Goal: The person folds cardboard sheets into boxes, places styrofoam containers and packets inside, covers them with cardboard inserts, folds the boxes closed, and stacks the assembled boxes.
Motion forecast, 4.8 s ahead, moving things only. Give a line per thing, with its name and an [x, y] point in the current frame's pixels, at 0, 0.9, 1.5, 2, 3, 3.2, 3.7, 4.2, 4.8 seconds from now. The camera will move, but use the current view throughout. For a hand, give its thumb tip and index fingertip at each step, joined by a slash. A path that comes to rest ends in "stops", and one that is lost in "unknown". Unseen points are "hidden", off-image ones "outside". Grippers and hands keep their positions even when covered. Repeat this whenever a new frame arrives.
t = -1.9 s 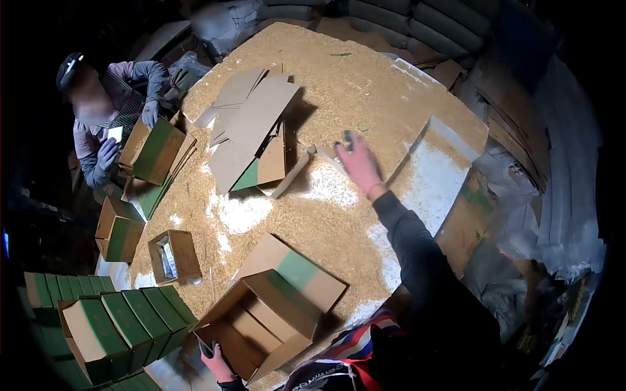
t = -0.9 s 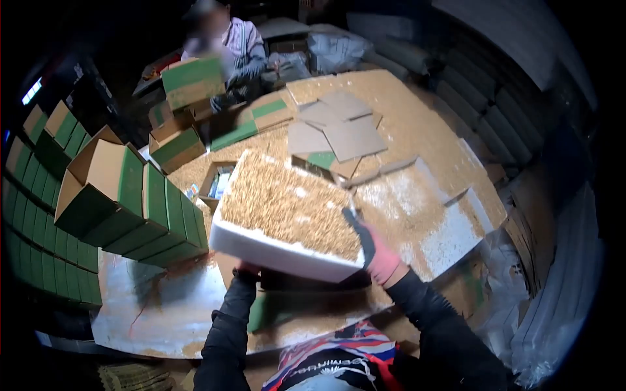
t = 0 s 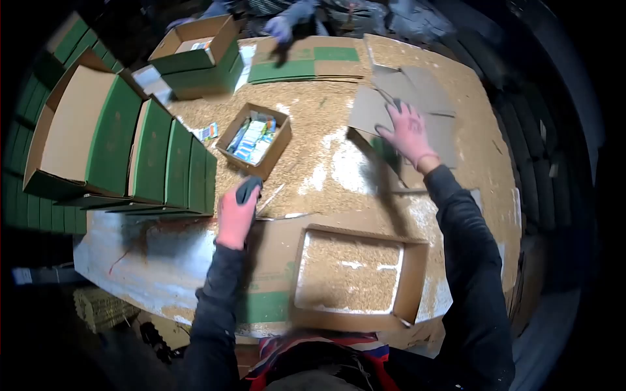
green and brown cardboard box: [358, 279] [358, 279] [358, 279] [358, 274] [47, 122] stops
green and brown cardboard box: [274, 269] [274, 269] [274, 269] [274, 269] [274, 269] [294, 259] [303, 266] [315, 273] [362, 257]
cardboard insert sheet: [406, 127] [443, 167] [354, 305] [356, 274] hidden hidden hidden hidden hidden
left hand: [258, 187]/[253, 178] [260, 134]/[252, 131] [277, 271]/[270, 248] [294, 277]/[293, 264] [64, 227]/[63, 215] [209, 258]/[199, 252] [242, 292]/[228, 274] [282, 328]/[292, 297] [364, 290]/[388, 284]
right hand: [384, 124]/[395, 98] [483, 195]/[483, 183] [367, 347]/[371, 336] [402, 286]/[417, 263] [120, 157]/[135, 110] [303, 250]/[319, 222] [322, 267]/[339, 237] [369, 322]/[379, 304] [413, 374]/[411, 342]

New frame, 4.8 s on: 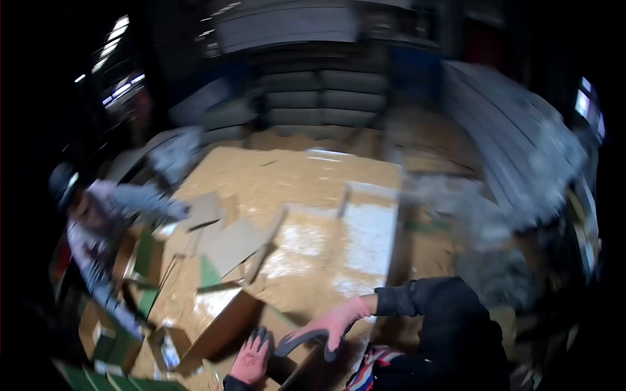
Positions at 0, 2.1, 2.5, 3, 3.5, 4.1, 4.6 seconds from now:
green and brown cardboard box: [249, 342] [261, 366] [254, 362] [276, 382] [270, 341] [307, 344] [307, 344]
styrofoam tray filled with husks: [374, 178] [374, 187] [322, 248] [253, 333] [271, 341] [281, 345] [281, 345]
small open box of packets: [169, 349] [169, 349] [169, 349] [169, 349] [169, 349] [168, 353] [190, 338]
small printed packet: [155, 373] [155, 373] [155, 373] [155, 373] [155, 373] [147, 357] [140, 341]
left hand: [265, 354]/[268, 337] [222, 388]/[210, 387] [221, 382]/[207, 378] [210, 366]/[207, 364] [220, 368]/[207, 361] [156, 366]/[155, 372] [142, 346]/[140, 349]
right hand: [329, 358]/[283, 352] [390, 190]/[392, 180] [357, 244]/[348, 240] [259, 331]/[254, 325] [258, 370]/[240, 362] [159, 331]/[163, 327] [192, 276]/[190, 274]

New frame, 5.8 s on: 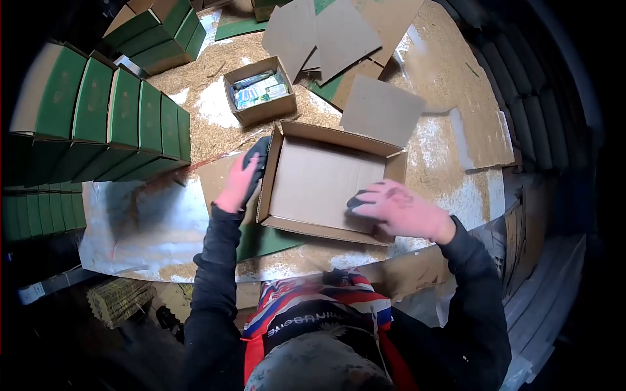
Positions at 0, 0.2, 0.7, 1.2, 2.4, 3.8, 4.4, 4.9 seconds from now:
green and brown cardboard box: [331, 183] [335, 187] outside hidden hidden hidden hidden hidden
cardboard insert sheet: [328, 184] [342, 191] hidden hidden hidden hidden hidden hidden
bundle of cardboard sheets: hidden hidden hidden hidden [538, 242] [536, 266] [549, 264] [563, 262]
left hand: [255, 157]/[254, 150] [281, 185]/[267, 165] [18, 212]/[18, 203] [21, 177]/[22, 166] [532, 219]/[533, 210] [530, 252]/[528, 249] unknown
right hand: [377, 218]/[363, 213] [384, 198]/[394, 179] [203, 14]/outside unknown

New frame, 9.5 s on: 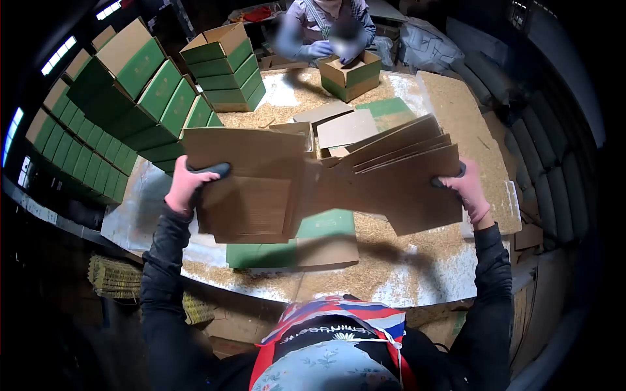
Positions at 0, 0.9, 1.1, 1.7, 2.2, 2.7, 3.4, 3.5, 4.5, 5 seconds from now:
green and brown cardboard box: [291, 246] [291, 246] [291, 246] [291, 246] [299, 229] [279, 180] [294, 217] [298, 211] [338, 209] [335, 226]
bundle of cardboard sheets: [323, 184] [329, 209] [324, 219] [357, 161] [412, 164] stops
left hand: [215, 170]/[212, 155] [291, 217]/[284, 203] [282, 225]/[285, 207] [231, 208]/[210, 209] [278, 244]/[269, 233] [241, 189]/[247, 191] [289, 210]/[296, 205] [291, 206]/[298, 193] [313, 173]/[298, 148] [284, 247]/[283, 229]
right hand: [438, 178]/[438, 168] [371, 211]/[369, 199] [381, 212]/[379, 201] [362, 200]/[362, 189] [355, 267]/[359, 246] [373, 223]/[371, 203] [349, 203]/[348, 173] [364, 232]/[355, 212] [383, 233]/[407, 204] [380, 226]/[389, 226]

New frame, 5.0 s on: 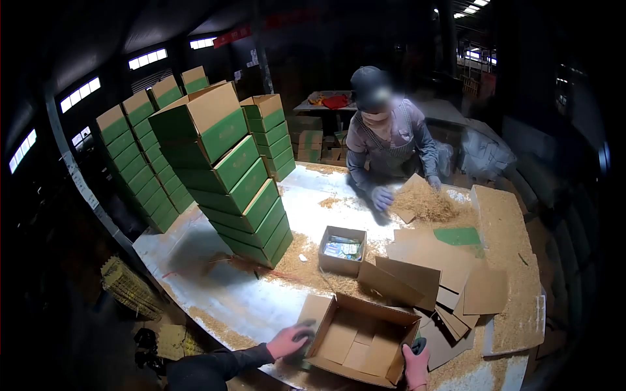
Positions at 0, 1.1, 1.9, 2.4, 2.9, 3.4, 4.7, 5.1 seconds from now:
green and brown cardboard box: [364, 340] [368, 338] [368, 371] [397, 351] [399, 353] [399, 353] [391, 348] [387, 291]
styrofoam tray filled with husks: [515, 323] [513, 330] [397, 314] [389, 354] [395, 352] [395, 352] hidden hidden
cardboard insert sheet: hidden hidden hidden hidden [433, 263] [517, 279] [472, 336] hidden
left hand: [310, 341]/[314, 326] [332, 316]/[331, 308] [376, 307]/[376, 299] [364, 320]/[366, 303] [348, 250]/[347, 246] [340, 228]/[334, 226] [377, 339]/[369, 324] [274, 274]/[273, 261]
right hand: [404, 344]/[412, 344] [512, 340]/[512, 349] [445, 347]/[438, 338] [426, 349]/[439, 334] [435, 283]/[439, 276] [520, 304]/[518, 299] [420, 360]/[440, 350] [418, 303]/[417, 293]

